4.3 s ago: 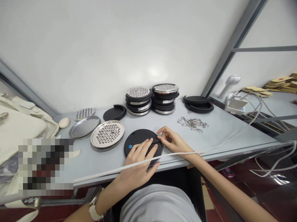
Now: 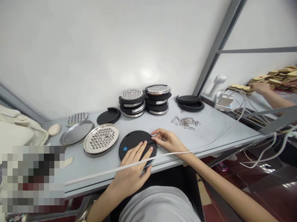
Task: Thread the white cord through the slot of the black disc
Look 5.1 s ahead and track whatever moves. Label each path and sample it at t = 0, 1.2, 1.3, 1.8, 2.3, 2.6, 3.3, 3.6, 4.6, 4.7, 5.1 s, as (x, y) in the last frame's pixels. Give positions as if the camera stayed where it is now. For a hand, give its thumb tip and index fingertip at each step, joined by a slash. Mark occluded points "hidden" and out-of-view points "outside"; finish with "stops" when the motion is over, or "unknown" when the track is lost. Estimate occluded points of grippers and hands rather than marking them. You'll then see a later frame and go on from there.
right hand: (153, 138)/(151, 135) (155, 144)/(154, 142) stops

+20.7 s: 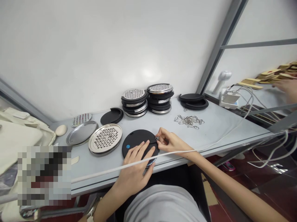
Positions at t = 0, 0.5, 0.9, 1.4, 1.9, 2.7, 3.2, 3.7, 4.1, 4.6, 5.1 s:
right hand: (158, 143)/(159, 140) (157, 138)/(157, 137) (157, 136)/(158, 138) (158, 135)/(159, 137) (157, 136)/(157, 137) (156, 136)/(157, 138) (154, 136)/(156, 136) (154, 136)/(157, 137) (154, 137)/(157, 139) (155, 138)/(156, 139) (157, 143)/(155, 139)

